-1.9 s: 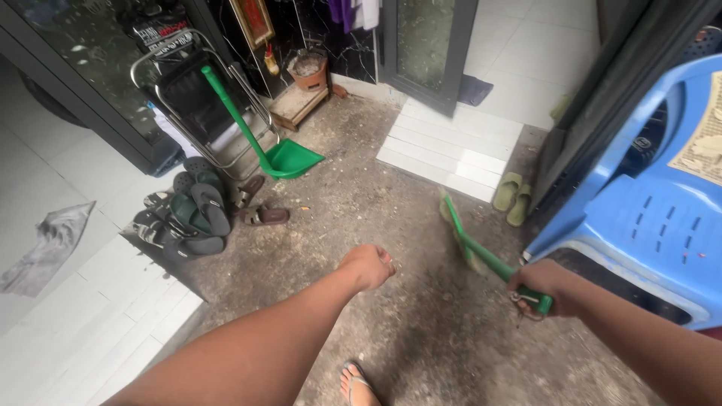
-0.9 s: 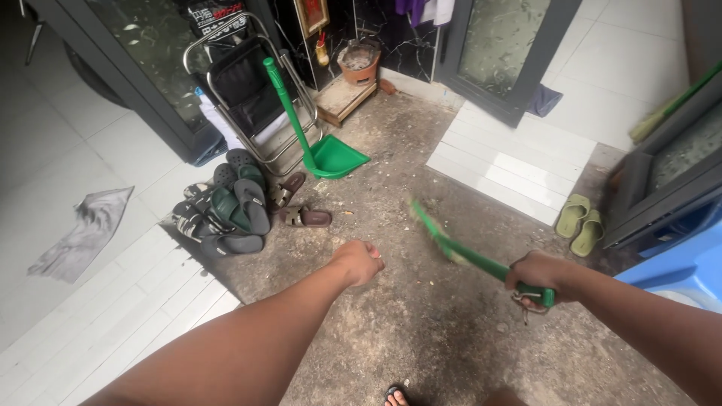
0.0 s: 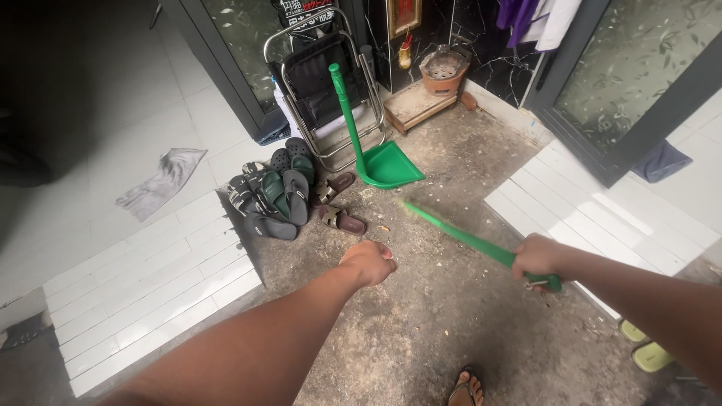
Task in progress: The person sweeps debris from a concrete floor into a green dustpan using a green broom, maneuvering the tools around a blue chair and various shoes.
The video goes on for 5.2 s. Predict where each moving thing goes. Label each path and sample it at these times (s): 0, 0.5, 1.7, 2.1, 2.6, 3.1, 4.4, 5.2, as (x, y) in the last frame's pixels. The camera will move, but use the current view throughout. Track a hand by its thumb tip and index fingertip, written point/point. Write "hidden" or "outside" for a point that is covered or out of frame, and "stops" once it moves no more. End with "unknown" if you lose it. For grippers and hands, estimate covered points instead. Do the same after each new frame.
green broom: (468, 239) (485, 221) (485, 94) (484, 83) (476, 83) (475, 87) (458, 193) (468, 244)
green long-handled dustpan: (384, 165) (384, 165) (384, 149) (386, 153) (387, 157) (382, 153) (379, 180) (331, 264)
left hand: (392, 266)/(385, 256) (394, 228)/(387, 220) (362, 97)/(356, 90) (355, 84)/(348, 75) (340, 106)/(343, 103) (353, 89)/(352, 86) (349, 107)/(349, 101) (296, 196)/(290, 189)
right hand: (521, 276)/(512, 271) (558, 242)/(542, 234) (545, 93)/(545, 96) (523, 80)/(523, 88) (519, 83)/(523, 87) (517, 90)/(518, 95) (499, 204)/(507, 215) (497, 271)/(503, 276)

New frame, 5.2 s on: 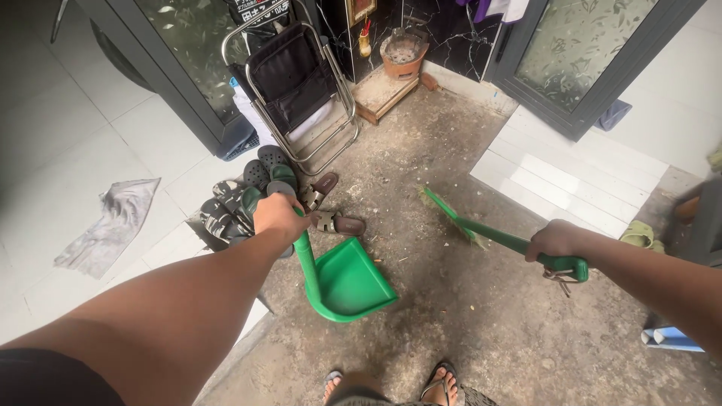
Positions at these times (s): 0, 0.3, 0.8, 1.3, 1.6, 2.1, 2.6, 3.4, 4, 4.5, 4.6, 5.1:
green broom: (491, 233) (465, 251) (428, 287) (403, 323) (430, 298) (371, 329) (397, 313) (410, 322) (358, 356) (500, 375) (501, 378) (404, 369)
green long-handled dustpan: (343, 280) (324, 292) (320, 285) (310, 294) (307, 291) (298, 300) (285, 304) (279, 308) (279, 313) (289, 307) (292, 309) (309, 320)
left hand: (311, 223)/(301, 217) (293, 245)/(289, 236) (292, 251)/(285, 242) (283, 254)/(268, 244) (274, 259)/(264, 249) (267, 268)/(256, 256) (233, 273)/(230, 264) (232, 278)/(230, 267) (235, 274)/(236, 264) (249, 268)/(250, 256) (253, 270)/(255, 258) (276, 273)/(277, 264)
right hand: (528, 256)/(532, 258) (497, 283)/(504, 284) (463, 339)/(469, 332) (471, 389)/(470, 353) (474, 362)/(480, 335) (429, 397)/(430, 360) (437, 383)/(441, 348) outside/(468, 362) outside/(412, 393) outside outside outside

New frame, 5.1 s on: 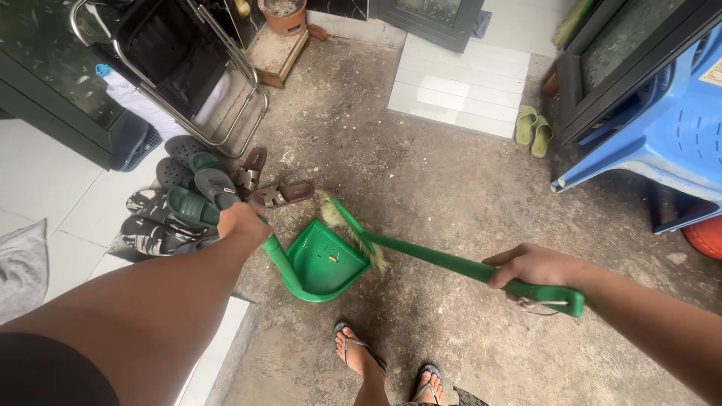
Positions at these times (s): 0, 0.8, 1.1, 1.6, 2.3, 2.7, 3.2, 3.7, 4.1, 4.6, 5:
green broom: (423, 254) (420, 264) (410, 266) (430, 223) (370, 159) (380, 109) (384, 48) (391, 29) (387, 4) outside (394, 0)
green long-handled dustpan: (317, 262) (322, 262) (320, 272) (318, 269) (285, 241) (295, 179) (296, 118) (303, 118) (305, 116) stops
left hand: (267, 232)/(263, 223) (272, 231)/(267, 221) (275, 240)/(268, 229) (252, 253)/(244, 242) (209, 189)/(207, 179) (216, 116)/(216, 109) (232, 56)/(231, 48) (254, 59)/(257, 51) (248, 66)/(250, 60) (308, 18)/(294, 8) outside
right hand: (491, 286)/(480, 270) (465, 300)/(456, 281) (487, 299)/(467, 275) (489, 245)/(480, 231) (411, 172)/(412, 176) (418, 119)/(420, 126) (424, 49)/(428, 60) (428, 31)/(428, 42) (418, 8)/(420, 19) outside/(428, 1) (439, 3)/(432, 5)

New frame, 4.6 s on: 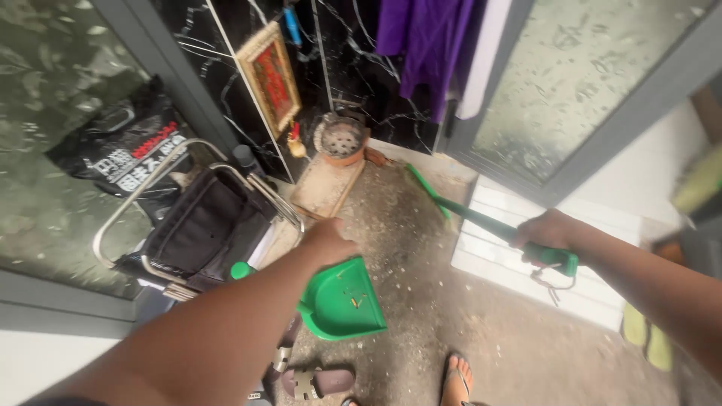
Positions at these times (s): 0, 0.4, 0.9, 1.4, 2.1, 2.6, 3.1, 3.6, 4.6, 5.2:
green broom: (474, 218) (467, 216) (455, 163) (442, 187) (462, 217) (496, 215) (465, 247) (521, 397) outside outside
left hand: (354, 250)/(341, 225) (400, 217)/(388, 201) (393, 206)/(380, 193) (366, 222)/(355, 210) (397, 245)/(386, 234) (404, 253)/(394, 241) (369, 298)/(361, 281) (392, 317)/(388, 298) outside outside
right hand: (516, 243)/(516, 244) (529, 233)/(519, 233) (490, 184)/(488, 186) (521, 198)/(499, 187) (529, 230)/(513, 228) (577, 212)/(561, 211) (505, 266)/(506, 280) outside outside outside

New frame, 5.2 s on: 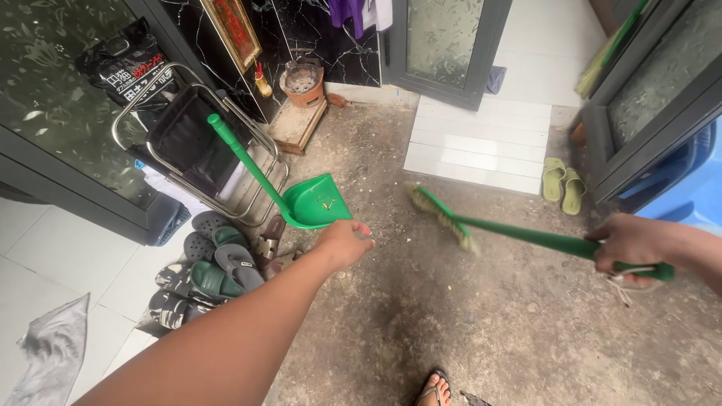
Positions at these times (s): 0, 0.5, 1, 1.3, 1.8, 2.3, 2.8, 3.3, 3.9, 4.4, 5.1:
green broom: (513, 232) (453, 323) (464, 334) (492, 381) (594, 382) outside (670, 389) outside outside outside outside
left hand: (373, 246)/(364, 235) (354, 323)/(346, 307) (308, 405)/(300, 386) outside outside/(406, 398) outside/(498, 393) outside outside outside outside outside
right hand: (600, 272)/(582, 254) (520, 374)/(513, 357) outside/(540, 362) outside outside outside outside outside outside outside outside

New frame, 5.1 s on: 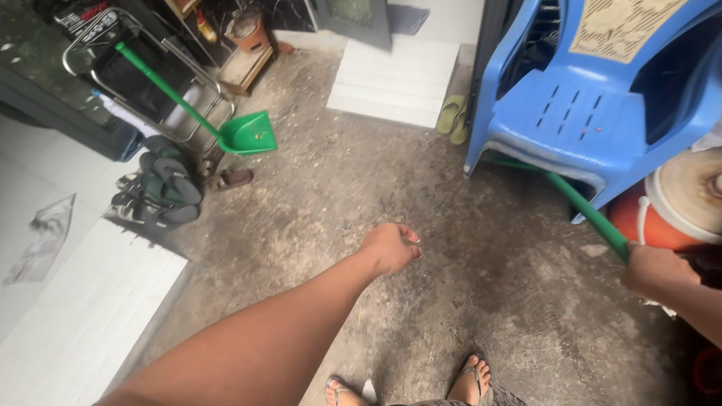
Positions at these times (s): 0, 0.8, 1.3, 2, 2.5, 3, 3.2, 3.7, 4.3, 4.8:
green broom: (578, 201) (585, 222) (585, 227) (579, 262) (524, 312) (551, 312) (525, 320) (485, 355) (606, 396) (641, 363)
left hand: (417, 253)/(410, 243) (498, 231)/(490, 223) (507, 241)/(500, 231) (512, 249)/(506, 236) (470, 242)/(468, 229) (432, 243)/(431, 232) (418, 243)/(418, 234) (430, 254)/(428, 244) (537, 317)/(531, 298) (521, 316)/(512, 297)
right hand: (635, 274)/(626, 256) (622, 298)/(621, 267) (619, 281)/(617, 279) (652, 304)/(648, 304) (559, 367)/(557, 352) (595, 386)/(595, 375) (528, 382)/(538, 376) outside outside outside

